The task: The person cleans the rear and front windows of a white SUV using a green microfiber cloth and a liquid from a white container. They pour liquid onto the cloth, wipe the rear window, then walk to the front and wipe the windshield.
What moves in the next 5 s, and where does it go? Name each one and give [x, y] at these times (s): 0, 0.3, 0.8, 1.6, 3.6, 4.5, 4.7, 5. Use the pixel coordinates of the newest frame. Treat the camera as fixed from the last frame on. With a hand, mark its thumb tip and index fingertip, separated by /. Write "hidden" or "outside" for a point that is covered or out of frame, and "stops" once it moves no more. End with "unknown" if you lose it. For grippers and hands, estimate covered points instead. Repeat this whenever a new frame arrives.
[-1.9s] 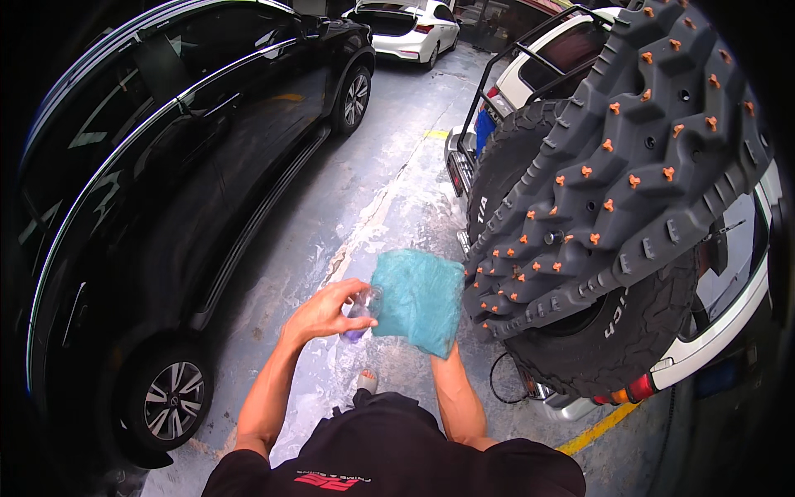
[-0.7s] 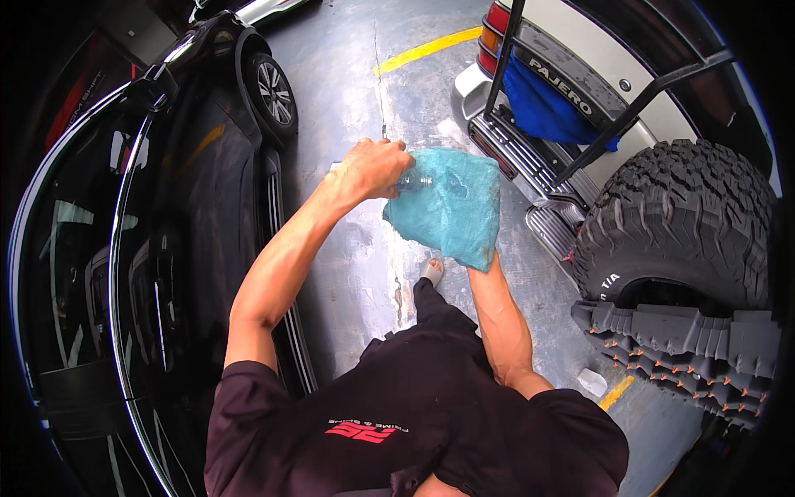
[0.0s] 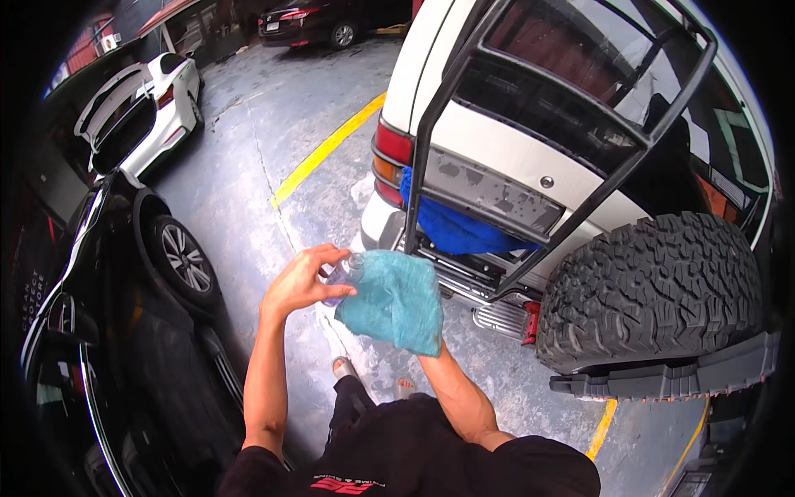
teal microfiber cloth: [393, 301] [525, 239] [530, 91] [687, 79] [583, 82] [544, 96] [560, 111] [582, 124]
small clear bottle of purple liquid: [342, 278] [315, 229] [306, 222] hidden [330, 175] [344, 172] [367, 159] [399, 176]
left hand: [354, 292]/[351, 253] [321, 243]/[320, 219] [311, 230]/[311, 216] [313, 214]/[313, 204] [328, 175]/[331, 162] [343, 176]/[350, 155] [366, 170]/[376, 153] [397, 193]/[416, 174]
right hand: [381, 286]/[388, 259] [535, 257]/[526, 225] [520, 74]/[552, 78] [677, 44]/[695, 48] [566, 82]/[580, 61] [521, 89]/[545, 77] [541, 108]/[559, 91] [567, 110]/[593, 106]

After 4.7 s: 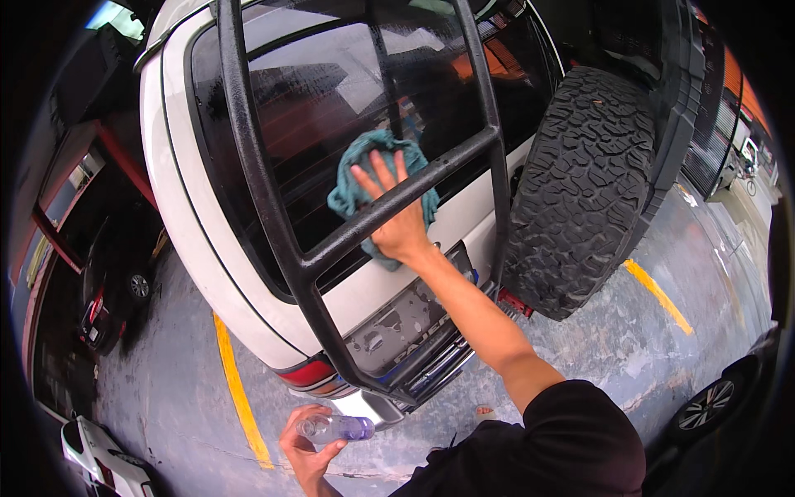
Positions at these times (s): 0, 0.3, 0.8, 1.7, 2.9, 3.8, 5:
teal microfiber cloth: [383, 193] [409, 179] [261, 136] [237, 86] [399, 7] [243, 70] [279, 40]
small clear bottle of purple liquid: [335, 429] [377, 414] [400, 399] [407, 400] [397, 402] stops
left hand: [351, 439]/[328, 413] [399, 426]/[380, 394] [425, 416]/[409, 381] [431, 421]/[417, 383] [421, 414]/[401, 386] [432, 414]/[413, 382] [426, 415]/[408, 383]
right hand: [366, 210]/[362, 177] [385, 183]/[397, 151] [245, 166]/[222, 136] [215, 102]/[203, 69] outside [202, 73]/[202, 43] [249, 36]/[261, 9]

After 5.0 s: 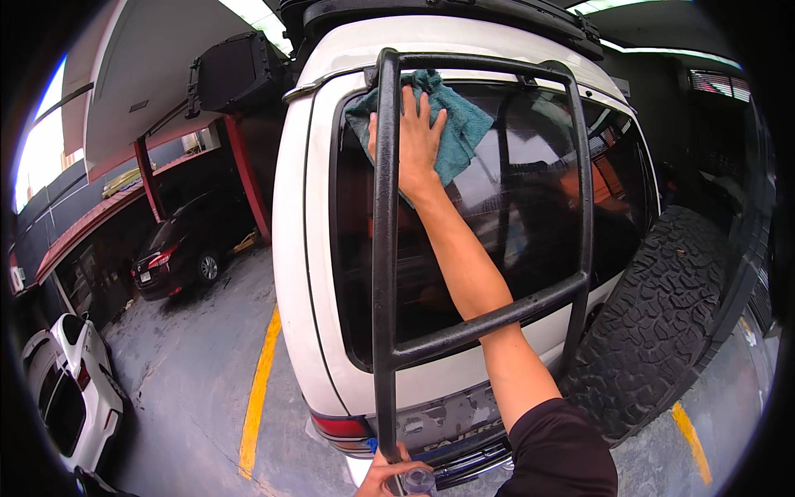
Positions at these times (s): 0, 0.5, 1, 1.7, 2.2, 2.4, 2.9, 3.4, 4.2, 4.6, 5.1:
teal microfiber cloth: [420, 128] [530, 124] [542, 123] [535, 129] [542, 191] [533, 234] [520, 264] [426, 319] [385, 306] [397, 325] [379, 163]
small clear bottle of purple liquid: [414, 481] [415, 474] hidden hidden [412, 486] [410, 484] [409, 486] [405, 487] [425, 488] [430, 487] [422, 491]
left hand: outside/[429, 470] [424, 494]/[421, 472] [421, 486]/[421, 469] outside/[410, 469] outside/[421, 476] outside/[424, 474] outside/[423, 476] outside/[424, 478] outside/[438, 476] stops
right hand: [395, 115]/[409, 91] [513, 106]/[521, 95] [532, 103]/[542, 92] [519, 104]/[529, 95] [526, 169]/[547, 154] [506, 209]/[531, 192] [494, 272]/[507, 246] [399, 344]/[406, 309] [370, 329]/[357, 292] [382, 345]/[368, 307] [354, 171]/[348, 135]

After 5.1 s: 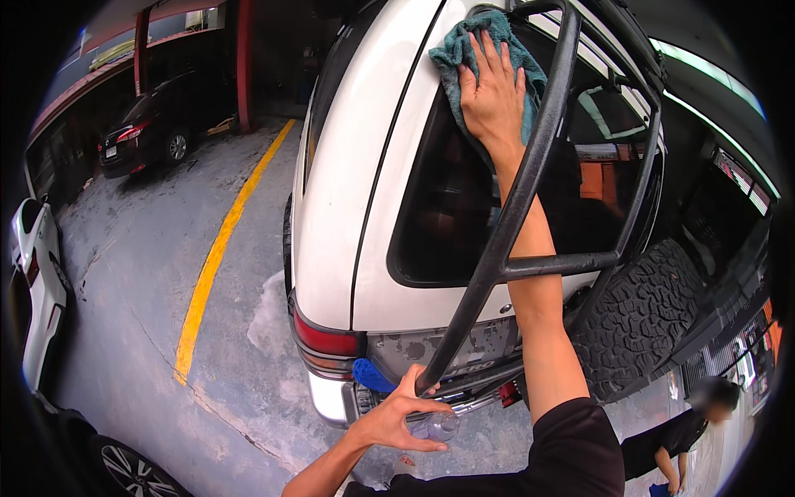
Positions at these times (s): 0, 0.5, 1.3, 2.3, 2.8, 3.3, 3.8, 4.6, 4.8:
teal microfiber cloth: [489, 77] [490, 56] [563, 88] [549, 247] [515, 254] [494, 279] [635, 254] [607, 121] [603, 120]
small clear bottle of purple liquid: [434, 426] [430, 425] [421, 423] [415, 429] [411, 430] [414, 427] [416, 430] [397, 417] [400, 418]
left hand: [443, 452]/[452, 416] [441, 450]/[449, 415] [432, 450]/[436, 415] [416, 454]/[428, 416] [411, 453]/[419, 417] [414, 445]/[424, 409] [418, 445]/[423, 408] [414, 439]/[397, 400] [417, 438]/[399, 401]
right hand: [461, 71]/[470, 37] [465, 43]/[481, 17] [538, 62]/[552, 47] [531, 235]/[554, 222] [502, 239]/[534, 229] [505, 277]/[514, 260] [651, 252]/[648, 239] [602, 97]/[614, 92] [602, 100]/[611, 93]

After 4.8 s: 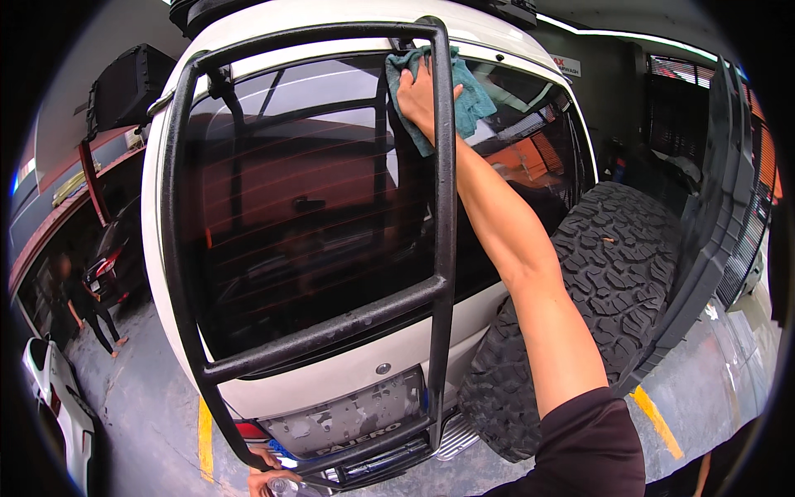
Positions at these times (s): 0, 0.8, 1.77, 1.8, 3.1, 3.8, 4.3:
teal microfiber cloth: [437, 94] [434, 97] [465, 96] [447, 96] [471, 112] [498, 233] [489, 89]
small clear bottle of purple liquid: [286, 490] [297, 490] [290, 489] [289, 488] [302, 494] [301, 494] hidden
right hand: [418, 74]/[434, 58] [400, 78]/[415, 60] [434, 82]/[450, 69] [429, 81]/[443, 66] [443, 97]/[461, 80] [484, 207]/[503, 206] [456, 70]/[468, 58]

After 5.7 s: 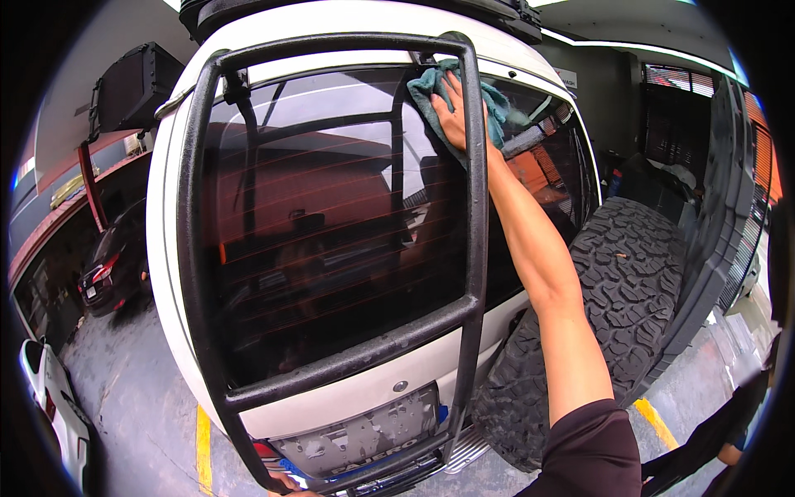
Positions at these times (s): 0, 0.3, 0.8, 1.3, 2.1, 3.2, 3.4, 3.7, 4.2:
teal microfiber cloth: [457, 108] [492, 109] [434, 123] [491, 277] [362, 191] [263, 143] [236, 155] [242, 203] [258, 316]
left hand: outside outside/[314, 496] outside/[306, 494] outside outside outside outside outside outside
right hand: [445, 94]/[454, 79] [459, 88]/[473, 78] [406, 118]/[425, 88] [485, 258]/[503, 247] [348, 175]/[357, 148] [242, 139]/[244, 103] [233, 177]/[214, 143] [258, 222]/[224, 204] [315, 362]/[274, 377]

